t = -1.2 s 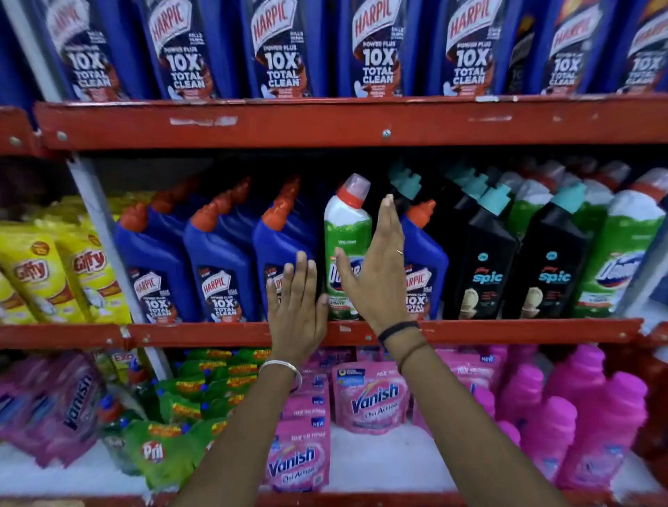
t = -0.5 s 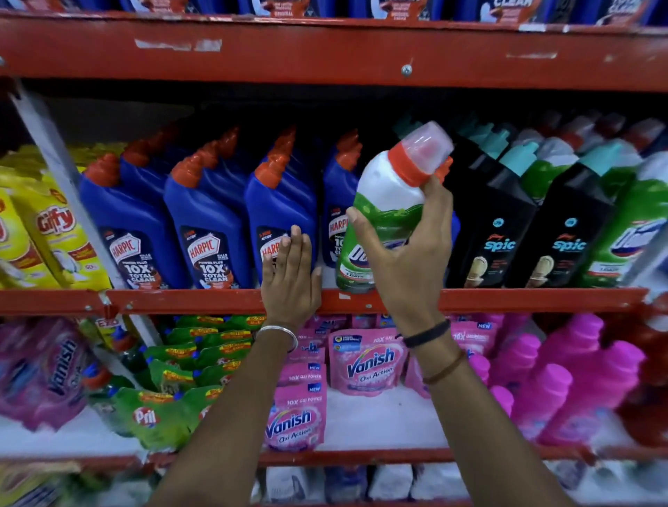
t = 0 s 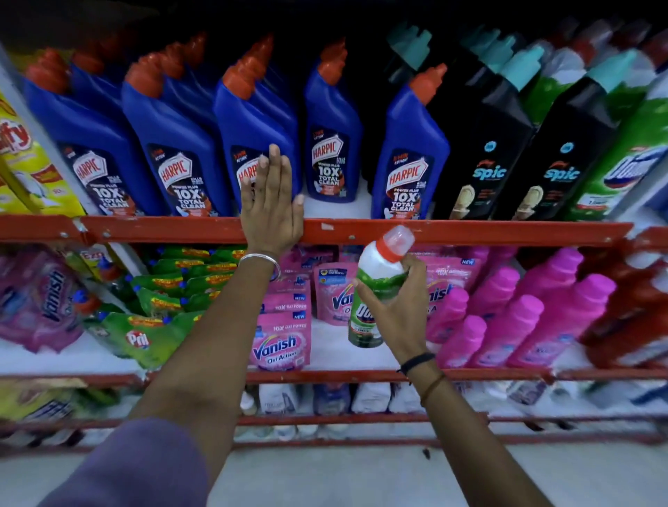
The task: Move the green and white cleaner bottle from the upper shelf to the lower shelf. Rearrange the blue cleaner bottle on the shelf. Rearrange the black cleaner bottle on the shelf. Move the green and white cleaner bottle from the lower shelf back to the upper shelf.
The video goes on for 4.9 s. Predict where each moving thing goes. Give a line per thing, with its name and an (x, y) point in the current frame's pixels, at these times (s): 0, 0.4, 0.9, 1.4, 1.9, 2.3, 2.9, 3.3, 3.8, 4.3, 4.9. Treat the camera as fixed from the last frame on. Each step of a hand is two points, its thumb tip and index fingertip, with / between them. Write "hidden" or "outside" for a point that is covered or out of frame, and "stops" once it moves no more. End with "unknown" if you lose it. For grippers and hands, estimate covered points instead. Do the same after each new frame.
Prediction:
green and white Domex bottle: (378, 287) (362, 315) (362, 321) stops
blue Harpic bottle: (409, 152) (409, 152) (409, 152) (399, 145) (331, 145) (321, 147) (339, 150) stops
black Spic bottle: (564, 144) (564, 144) (564, 144) (564, 144) (564, 144) (564, 144) (556, 147) (583, 142) (469, 117) (411, 145) (414, 143)
right hand: (355, 281)/(393, 255) (346, 311)/(375, 291) (367, 257)/(415, 235) (379, 130)/(417, 118) (311, 122)/(348, 109) (299, 126)/(348, 96) (547, 108)/(602, 100) (556, 120)/(619, 106) (438, 70)/(505, 41) (388, 107)/(438, 84) (385, 234)/(417, 211)

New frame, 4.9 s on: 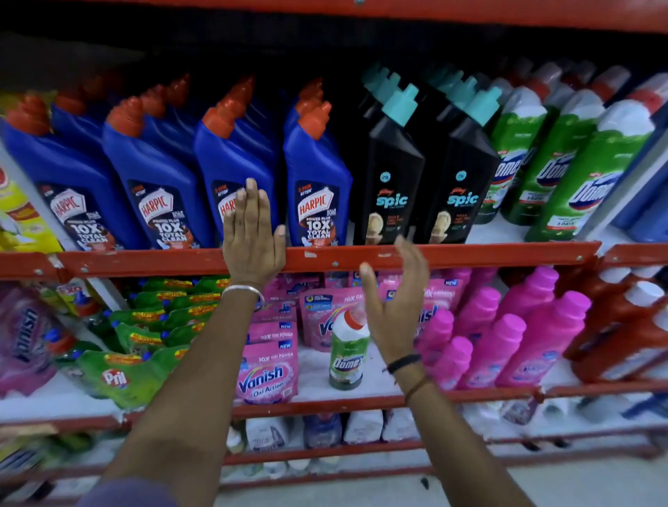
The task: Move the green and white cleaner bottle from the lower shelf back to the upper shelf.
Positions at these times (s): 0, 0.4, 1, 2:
green and white Domex bottle: (349, 348) (349, 342) (406, 302) (538, 161)
right hand: (366, 263)/(395, 240) (324, 348)/(367, 332) (374, 301)/(433, 277) (508, 154)/(578, 146)

